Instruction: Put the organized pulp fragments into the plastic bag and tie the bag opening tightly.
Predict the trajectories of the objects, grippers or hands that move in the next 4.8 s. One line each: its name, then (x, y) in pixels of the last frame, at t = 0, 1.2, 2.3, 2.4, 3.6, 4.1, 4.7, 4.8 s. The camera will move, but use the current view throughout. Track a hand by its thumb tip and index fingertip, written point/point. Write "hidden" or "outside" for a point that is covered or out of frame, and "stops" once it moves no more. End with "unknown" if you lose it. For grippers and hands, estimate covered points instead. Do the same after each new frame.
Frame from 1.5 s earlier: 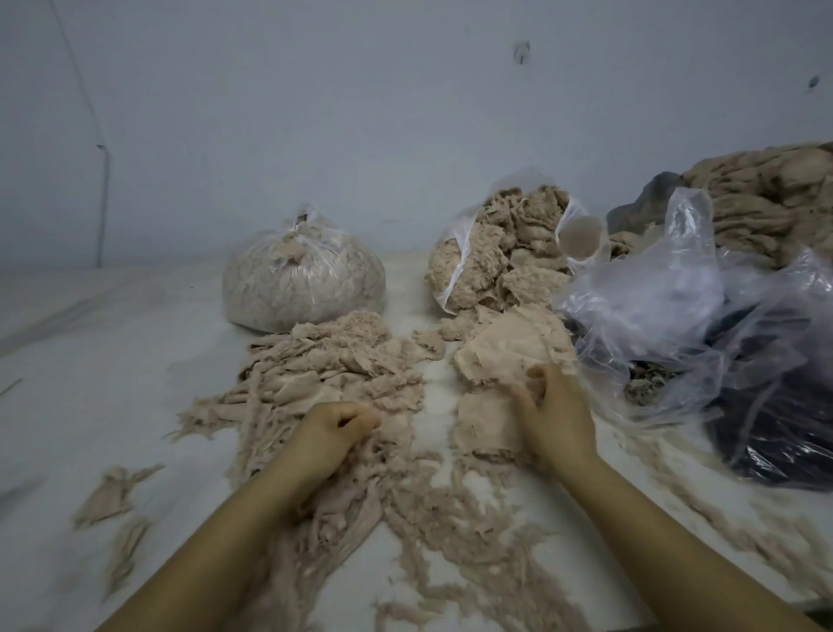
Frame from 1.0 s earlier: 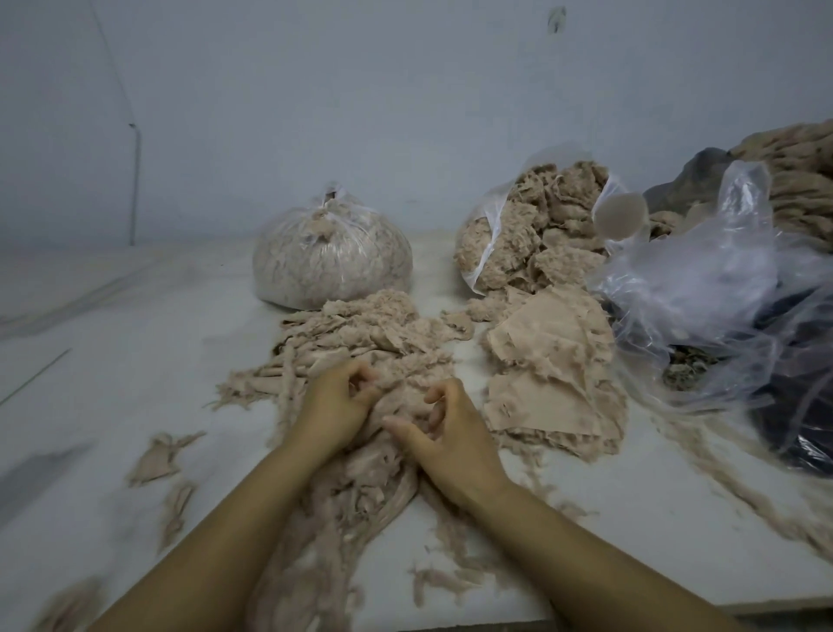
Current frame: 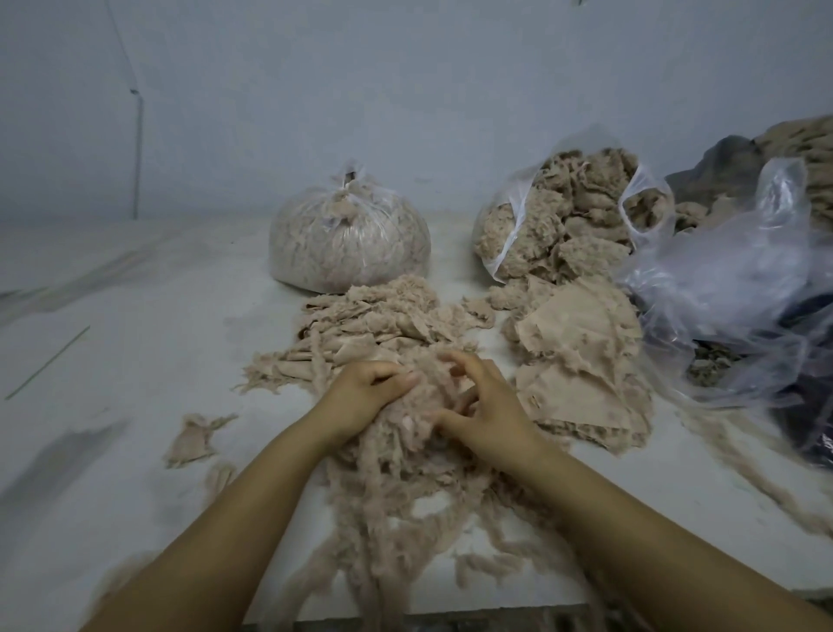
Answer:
frayed beige fabric piece: (414, 410) (440, 357) (489, 399) (486, 397) (482, 382) (484, 385) (481, 366) (484, 354)
left hand: (419, 370)/(398, 400) (453, 317)/(455, 324) (476, 324)/(484, 338) (459, 313)/(466, 330) (492, 319)/(490, 339) (495, 324)/(486, 350) (450, 310)/(447, 335) (423, 299)/(423, 326)
right hand: (422, 408)/(431, 365) (479, 369)/(474, 369) (476, 343)/(460, 375) (476, 348)/(466, 385) (495, 321)/(491, 343) (508, 321)/(514, 347) (508, 318)/(500, 334) (521, 310)/(506, 309)

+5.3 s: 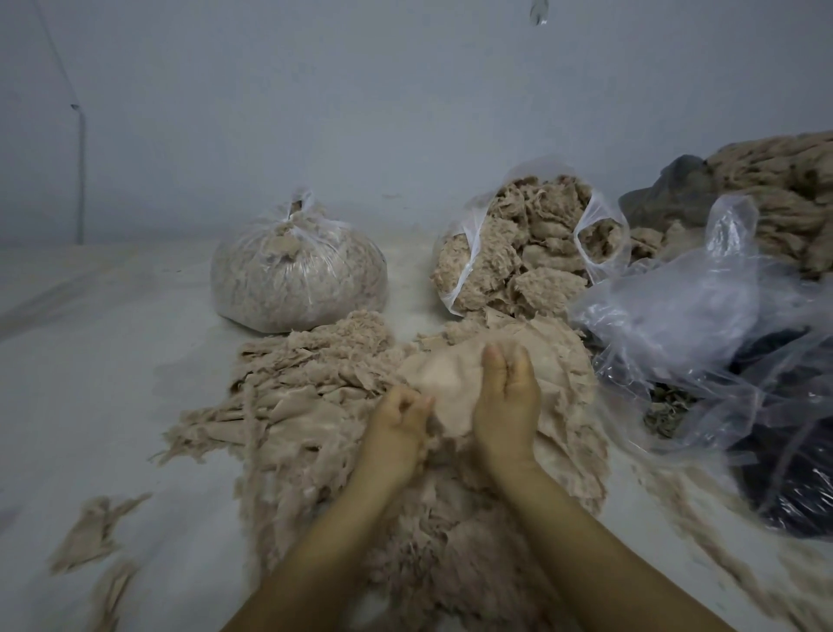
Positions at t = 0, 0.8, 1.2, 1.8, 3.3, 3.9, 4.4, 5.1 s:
frayed beige fabric piece: (453, 382) (521, 369) stops
frayed beige fabric piece: hidden (457, 478) (484, 451) (415, 497) (400, 442) (406, 440) (425, 445) (417, 485)
left hand: (424, 388)/(422, 408) (446, 446)/(449, 445) (390, 417)/(391, 460) (402, 430)/(424, 437) (353, 424)/(350, 448) (367, 428)/(349, 473) (405, 412)/(411, 414) (402, 403)/(409, 421)
right hand: (495, 341)/(485, 363) (464, 434)/(474, 451) (502, 392)/(502, 406) (417, 446)/(407, 457) (453, 407)/(442, 421) (435, 383)/(433, 393) (439, 428)/(450, 386) (413, 409)/(415, 450)

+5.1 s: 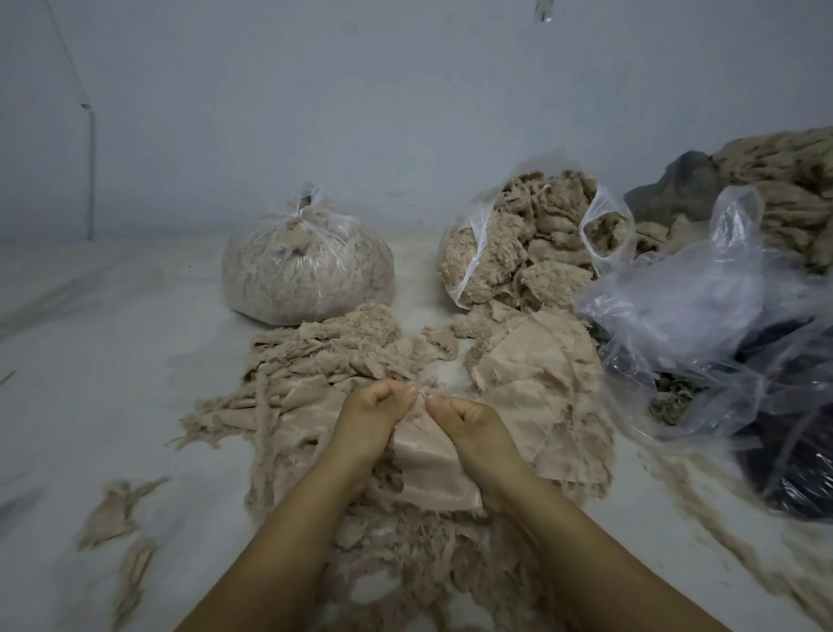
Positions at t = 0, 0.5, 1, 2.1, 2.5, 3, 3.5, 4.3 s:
frayed beige fabric piece: (429, 463) (434, 457) (441, 445) (426, 446) (392, 415) (468, 401) (533, 397) (533, 397)
frayed beige fabric piece: hidden hidden hidden hidden hidden hidden (407, 459) (353, 459)
left hand: (413, 387)/(420, 404) (389, 374)/(402, 395) (357, 370)/(368, 388) (409, 369)/(416, 388) (386, 350)/(402, 365) (415, 366)/(413, 393) (389, 463)/(410, 438) (298, 417)/(323, 393)
right hand: (424, 392)/(426, 433) (418, 415)/(419, 427) (462, 373)/(458, 404) (466, 373)/(441, 398) (482, 402)/(453, 440) (498, 373)/(493, 373) (409, 464)/(422, 451) (457, 485)/(503, 526)

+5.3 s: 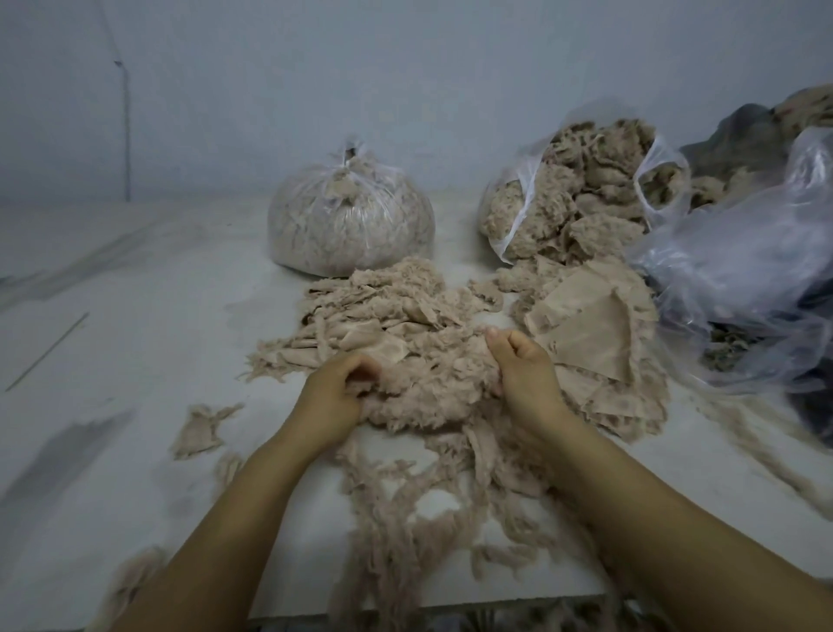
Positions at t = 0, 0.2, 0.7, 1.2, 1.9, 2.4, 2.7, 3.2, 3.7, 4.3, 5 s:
frayed beige fabric piece: (429, 384) (445, 378) (464, 359) (459, 368) (462, 375) (462, 365) (460, 371) (483, 391) (493, 407) (496, 377) (499, 373)
left hand: (353, 394)/(381, 376) (440, 415)/(441, 358) (475, 408)/(455, 333) (431, 346)/(440, 369) (431, 343)/(443, 369) (434, 343)/(457, 367) (413, 336)/(435, 362) (447, 356)/(455, 383) (466, 364)/(464, 387) (431, 344)/(435, 375) (454, 340)/(465, 354)
right hand: (487, 326)/(503, 360) (476, 325)/(472, 361) (489, 319)/(480, 339) (449, 369)/(460, 358) (468, 353)/(471, 351) (464, 344)/(464, 349) (493, 329)/(482, 350) (492, 332)/(476, 365) (471, 343)/(463, 376) (501, 344)/(495, 360) (477, 362)/(482, 351)

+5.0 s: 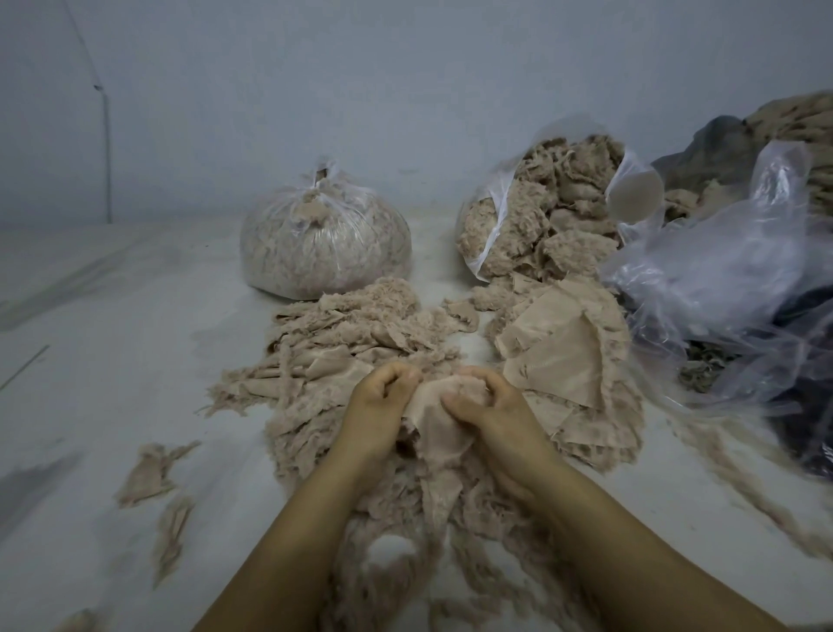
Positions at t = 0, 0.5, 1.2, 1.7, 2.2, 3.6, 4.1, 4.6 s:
frayed beige fabric piece: (440, 417) (449, 416) (534, 369) (562, 375) stops
frayed beige fabric piece: hidden hidden hidden (394, 424) (435, 402) (427, 414) (445, 431) (474, 431)
left hand: (415, 369)/(427, 385) (419, 375)/(433, 395) (390, 419)/(385, 392) (388, 359)/(382, 378) (368, 361)/(355, 395) (398, 425)/(392, 415) (414, 349)/(417, 382) (371, 356)/(375, 385)
right hand: (440, 392)/(447, 379) (466, 349)/(474, 394) (548, 353)/(559, 322) (402, 401)/(419, 427) (477, 336)/(463, 349) (459, 372)/(450, 375) (428, 369)/(440, 397) (458, 366)/(465, 380)

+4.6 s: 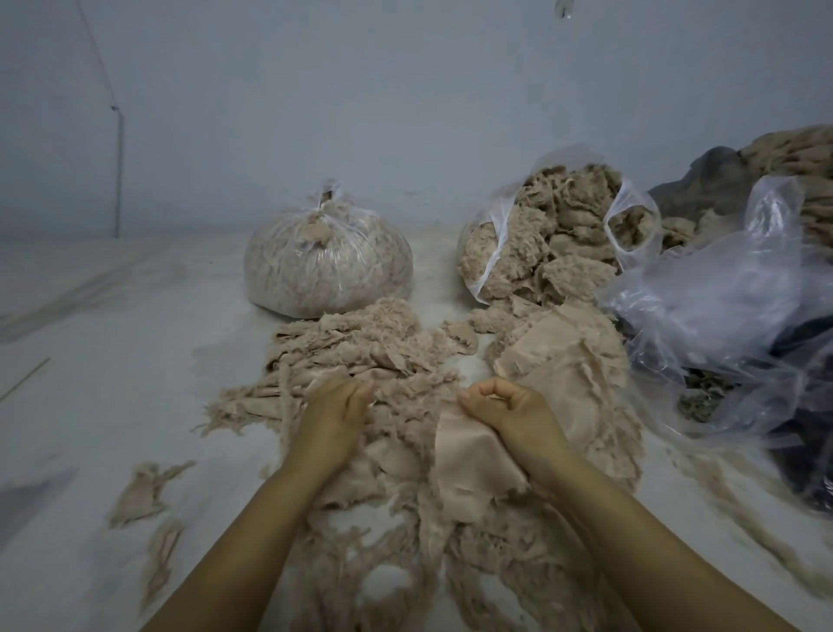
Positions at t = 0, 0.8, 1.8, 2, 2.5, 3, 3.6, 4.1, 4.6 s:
frayed beige fabric piece: (471, 459) (391, 403) (431, 435) (447, 405) (480, 389) (559, 396) stops
frayed beige fabric piece: hidden hidden hidden hidden hidden (380, 445) (416, 435) (451, 425) (444, 423)
left hand: (370, 378)/(373, 408) (380, 347)/(395, 368) (429, 358)/(446, 383) (436, 374)/(454, 387) (388, 356)/(384, 395) (379, 394)/(376, 408) (406, 383)/(408, 389) (405, 364)/(410, 383) (431, 377)/(432, 418)
right hand: (456, 391)/(463, 405) (454, 421)/(472, 453) (437, 378)/(449, 403) (468, 357)/(470, 383) (521, 347)/(515, 374) (424, 407)/(424, 410) (424, 394)/(435, 398) (452, 351)/(456, 372) (464, 386)/(462, 407)

